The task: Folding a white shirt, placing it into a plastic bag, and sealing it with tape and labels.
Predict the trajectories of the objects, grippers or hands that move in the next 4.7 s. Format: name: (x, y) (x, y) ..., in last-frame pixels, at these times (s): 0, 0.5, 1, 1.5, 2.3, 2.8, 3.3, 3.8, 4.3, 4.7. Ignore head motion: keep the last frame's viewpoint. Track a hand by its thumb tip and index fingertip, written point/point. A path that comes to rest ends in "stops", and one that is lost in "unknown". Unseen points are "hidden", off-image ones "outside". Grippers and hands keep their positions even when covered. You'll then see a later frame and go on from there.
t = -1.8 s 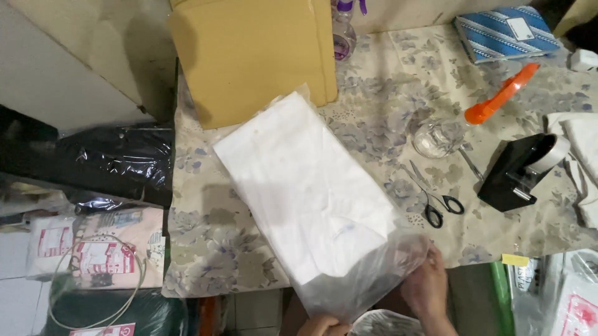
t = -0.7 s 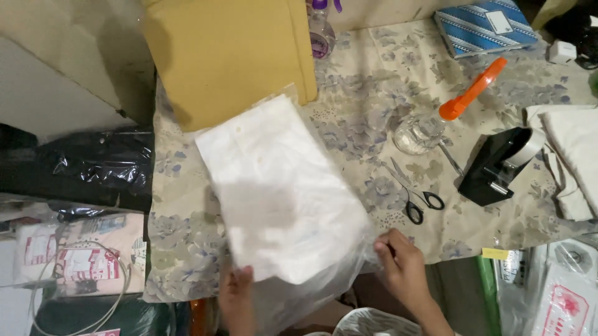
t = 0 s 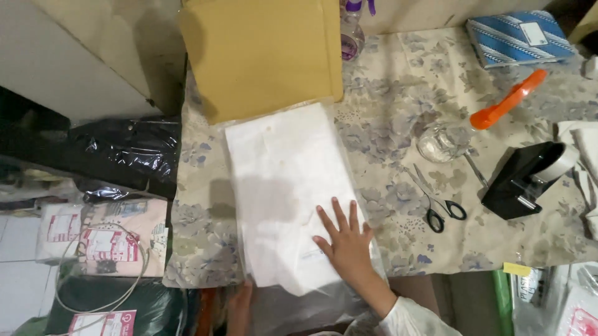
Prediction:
folded white shirt in clear plastic bag: (294, 207) (301, 209) (325, 184) (364, 209) (343, 198) (346, 195) (350, 200) (349, 207) (343, 204) (342, 194)
left hand: (250, 280)/(257, 282) (268, 263)/(261, 256) (386, 240)/(384, 241) (327, 236)/(316, 219) (342, 273)/(338, 243) (314, 267)/(314, 253) (322, 304)/(316, 265) (298, 293)/(301, 285) (305, 296)/(309, 292) (308, 285)/(315, 291)
right hand: (315, 240)/(320, 209) (301, 224)/(307, 198) (352, 217)/(337, 211) (416, 238)/(422, 222) (292, 151)/(289, 129) (281, 203)/(276, 186) (339, 323)/(329, 315) (309, 262)/(299, 234) (305, 210)/(304, 188) (285, 161)/(280, 143)

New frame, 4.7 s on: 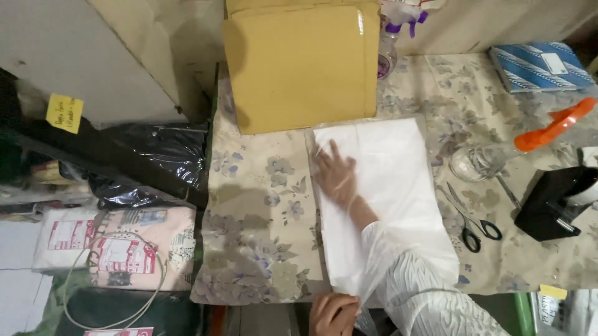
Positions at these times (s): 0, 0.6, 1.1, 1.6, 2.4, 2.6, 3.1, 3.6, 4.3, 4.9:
folded white shirt in clear plastic bag: (383, 207) (378, 212) (379, 202) (384, 210) (392, 222) (390, 221) (378, 220) (378, 212) (369, 208) (385, 205)
left hand: (357, 300)/(363, 308) (373, 322)/(370, 277) (353, 304)/(350, 284) (333, 325)/(338, 312) (333, 297)/(346, 285) (327, 271)/(321, 264) (324, 246)/(325, 252) (317, 237)/(317, 243) (310, 327)/(303, 331) (329, 308)/(340, 301)
right hand: (316, 172)/(312, 153) (408, 293)/(396, 264) (436, 301)/(448, 293) (483, 305)/(477, 290) (475, 301)/(454, 287) (477, 275)/(470, 266) (442, 250)/(432, 254) (440, 248)/(435, 263) (457, 313)/(471, 320) (476, 304)/(456, 299)

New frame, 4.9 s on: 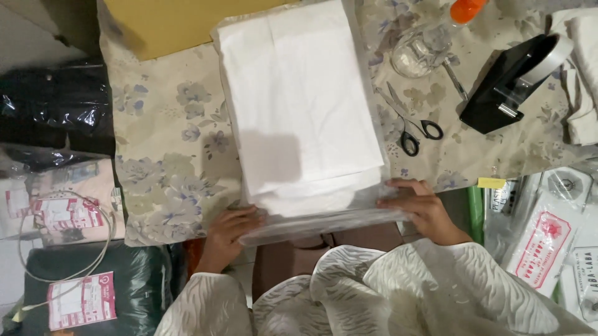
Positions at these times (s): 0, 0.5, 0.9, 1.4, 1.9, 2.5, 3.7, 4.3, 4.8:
folded white shirt in clear plastic bag: (302, 117) (306, 110) (303, 112) (306, 111) (305, 109) (302, 107) (302, 109) (302, 105) (308, 103)
left hand: (249, 231)/(264, 222) (244, 209)/(238, 204) (262, 225)/(257, 210) (254, 213)/(247, 219) (263, 213)/(261, 207) (310, 213)/(306, 211) (258, 211)/(260, 204) (318, 203)/(314, 201) (315, 201)/(311, 199)
right hand: (398, 206)/(381, 204) (394, 193)/(393, 184) (375, 207)/(371, 190) (386, 189)/(383, 190) (393, 190)/(393, 191) (370, 211)/(365, 197) (357, 193)/(360, 191) (372, 204)/(372, 193) (386, 200)/(391, 192)

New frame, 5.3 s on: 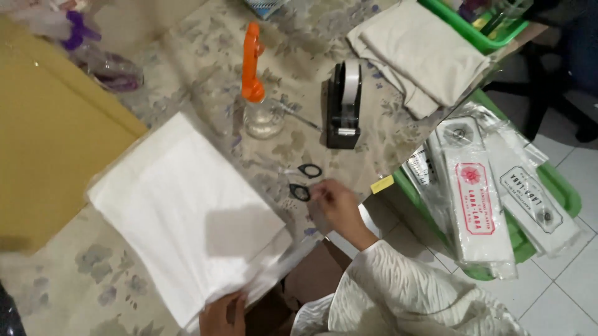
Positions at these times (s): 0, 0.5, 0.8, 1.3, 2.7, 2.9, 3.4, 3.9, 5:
folded white shirt in clear plastic bag: (196, 222) (187, 221) (187, 220) (188, 220) (171, 237) (172, 237) (167, 242) (172, 240) (169, 245)
left hand: (243, 296)/(239, 295) (239, 295)/(235, 296) (240, 296)/(238, 298) (243, 298)/(238, 294) (240, 301)/(243, 301) (240, 301)/(245, 299) (240, 309)/(245, 308) (232, 318)/(226, 316) (198, 314)/(189, 288)
right hand: (324, 199)/(316, 196) (345, 125)/(347, 129) (347, 131)/(348, 144) (345, 144)/(343, 154) (254, 294)/(254, 289) (252, 295)/(253, 288) (253, 303)/(252, 284) (257, 295)/(260, 291) (235, 310)/(217, 280)

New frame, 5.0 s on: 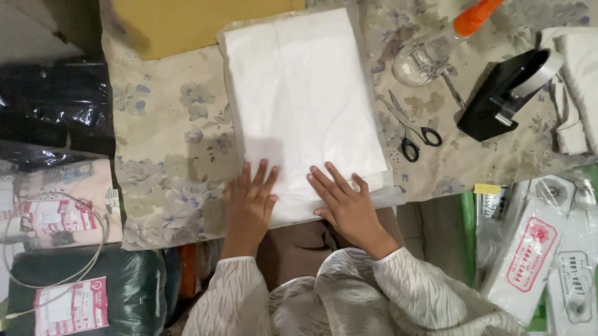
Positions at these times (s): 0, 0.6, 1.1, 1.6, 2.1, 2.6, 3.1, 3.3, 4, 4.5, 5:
folded white shirt in clear plastic bag: (306, 117) (318, 110) (324, 109) (339, 91) (339, 91) (339, 91) (339, 91) (339, 91) (314, 107) (309, 108) (306, 112)
left hand: (276, 195)/(279, 168) (279, 220)/(268, 207) (254, 227)/(248, 223) (243, 201)/(235, 208) (474, 127)/(482, 104) (473, 125)/(481, 108) (474, 124)/(485, 107) (461, 111)/(483, 105) (377, 205)/(379, 189) (377, 196)/(380, 194) (374, 198)/(375, 195)
right hand: (311, 210)/(308, 176) (383, 209)/(383, 190) (386, 205)/(389, 197) (445, 167)/(438, 163) (492, 113)/(486, 120) (507, 122)/(494, 129) (475, 137)/(467, 143) (466, 134)/(456, 141) (391, 209)/(390, 206) (385, 199)/(385, 194) (379, 201)/(386, 191)

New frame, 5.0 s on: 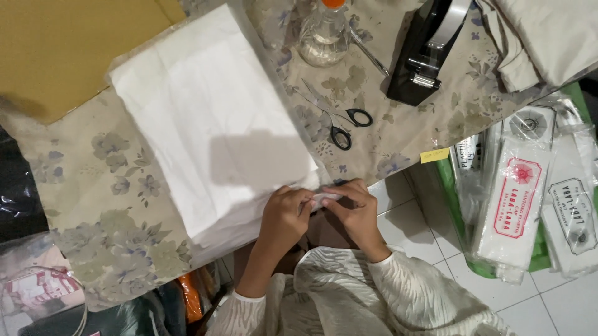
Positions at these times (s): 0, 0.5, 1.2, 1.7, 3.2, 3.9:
left hand: (314, 201)/(314, 197) (310, 197)/(307, 184) (324, 196)/(320, 162) (365, 144)/(362, 109) (360, 96)/(380, 63) (205, 256)/(207, 250)
right hand: (321, 201)/(325, 189) (322, 200)/(332, 182) (324, 195)/(337, 180) (425, 114)/(431, 104) (383, 120)/(378, 126) (223, 265)/(222, 262)

